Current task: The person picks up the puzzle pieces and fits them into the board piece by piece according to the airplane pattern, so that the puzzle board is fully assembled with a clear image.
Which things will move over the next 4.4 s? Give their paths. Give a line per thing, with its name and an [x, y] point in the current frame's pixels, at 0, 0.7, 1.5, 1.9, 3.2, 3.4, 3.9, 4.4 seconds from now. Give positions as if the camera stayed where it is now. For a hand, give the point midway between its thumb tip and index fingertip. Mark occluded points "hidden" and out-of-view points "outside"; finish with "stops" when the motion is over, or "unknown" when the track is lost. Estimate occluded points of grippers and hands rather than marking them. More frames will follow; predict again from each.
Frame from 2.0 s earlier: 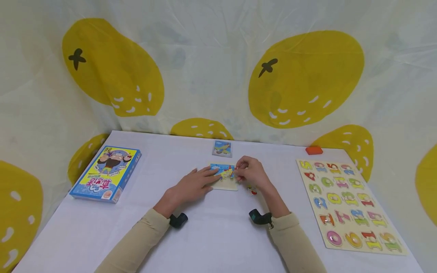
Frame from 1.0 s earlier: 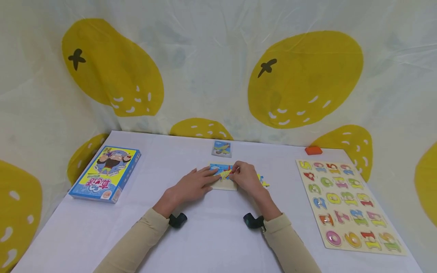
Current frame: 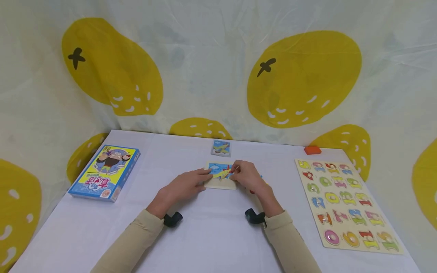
red and white puzzle piece: [250, 190] [250, 190] [248, 187] [245, 185] [219, 181] [217, 182] [214, 182] [213, 182]
right hand: [235, 175] [243, 178] [252, 191] [250, 189] [222, 178] [220, 179] [219, 182] [218, 183]

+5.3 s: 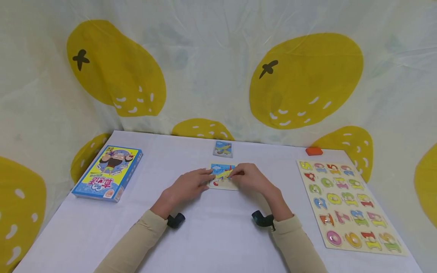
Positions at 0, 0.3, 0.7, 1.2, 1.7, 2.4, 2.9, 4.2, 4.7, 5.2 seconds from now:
yellow, blue and red puzzle piece: [263, 185] [263, 185] [263, 185] [262, 184] [258, 183] [234, 181] [224, 180] stops
right hand: [235, 179] [252, 175] [268, 182] [269, 187] [267, 184] [241, 181] [230, 181] [235, 184] [260, 172] [262, 179]

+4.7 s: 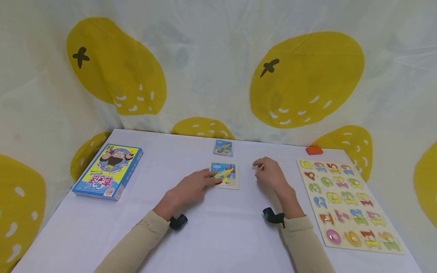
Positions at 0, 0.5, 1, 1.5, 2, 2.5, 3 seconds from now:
white and yellow puzzle piece: [258, 175] [259, 176] [259, 177] [257, 177] [249, 179] [236, 180] [231, 181]
right hand: [261, 171] [263, 178] [265, 179] [262, 177] [252, 176] [241, 178] [236, 178]

